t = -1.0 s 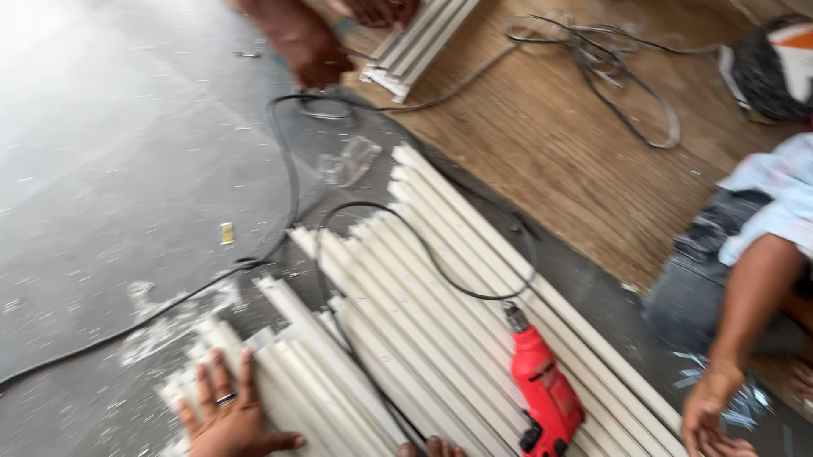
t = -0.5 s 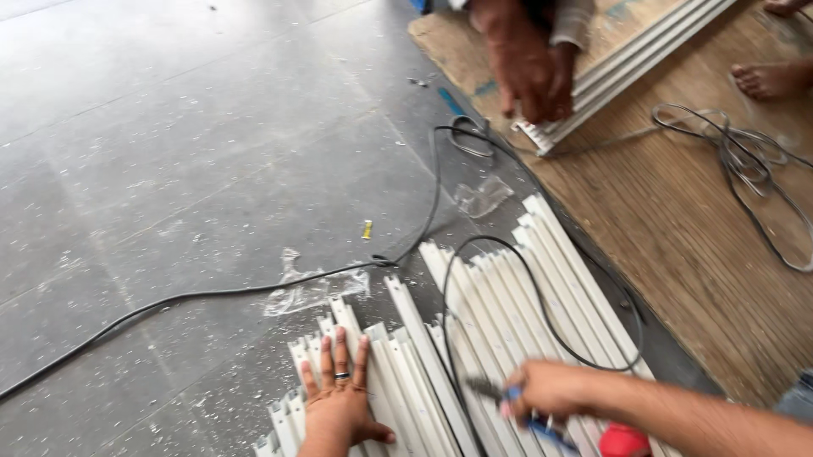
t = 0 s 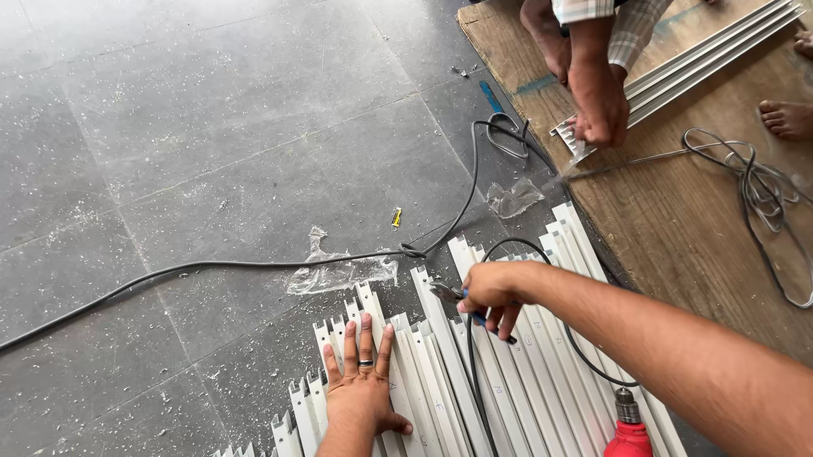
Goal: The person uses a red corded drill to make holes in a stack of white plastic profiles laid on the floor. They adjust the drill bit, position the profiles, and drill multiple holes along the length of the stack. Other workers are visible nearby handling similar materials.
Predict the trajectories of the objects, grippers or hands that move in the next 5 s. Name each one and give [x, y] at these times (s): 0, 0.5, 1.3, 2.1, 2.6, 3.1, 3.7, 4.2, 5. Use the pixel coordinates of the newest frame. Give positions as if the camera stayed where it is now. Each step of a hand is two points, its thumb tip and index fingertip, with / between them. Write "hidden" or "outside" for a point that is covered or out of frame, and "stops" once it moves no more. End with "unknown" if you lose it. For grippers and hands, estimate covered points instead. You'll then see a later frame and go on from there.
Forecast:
blue-handled cutting pliers: [465, 306] [455, 293] [461, 288] [458, 297] [441, 274] [450, 284] [446, 281] [445, 283] [463, 309]
left hand: [410, 441]/[385, 326] [408, 444]/[385, 329] [403, 440]/[383, 326] [404, 441]/[384, 326] [403, 433]/[383, 322] [404, 433]/[386, 324] [407, 422]/[387, 323] [407, 430]/[386, 330] [407, 432]/[383, 320]
right hand: [461, 306]/[471, 312] [441, 287]/[459, 299] [451, 297]/[453, 298] [454, 288]/[455, 289] [423, 258]/[431, 269] [435, 275]/[448, 291] [451, 287]/[460, 284] [460, 300]/[462, 285] [477, 313]/[468, 309]

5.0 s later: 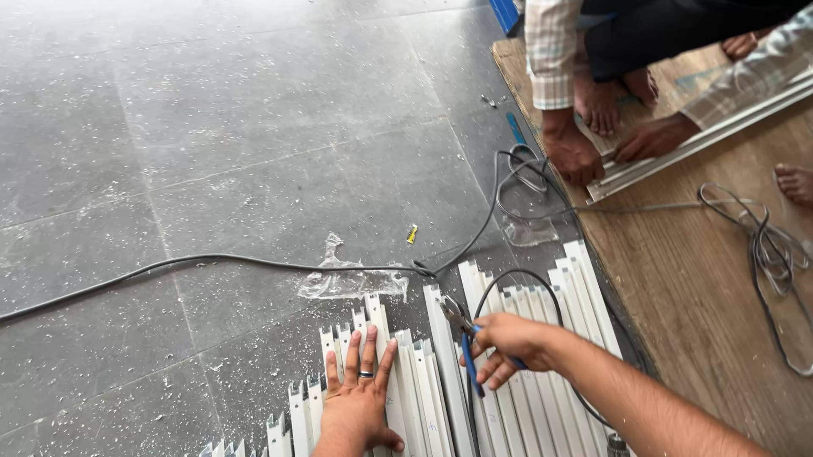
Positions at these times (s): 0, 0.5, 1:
blue-handled cutting pliers: [469, 338] [466, 323] [468, 316]
right hand: [482, 345]/[473, 338] [473, 323]/[479, 344] [476, 313]/[481, 326]

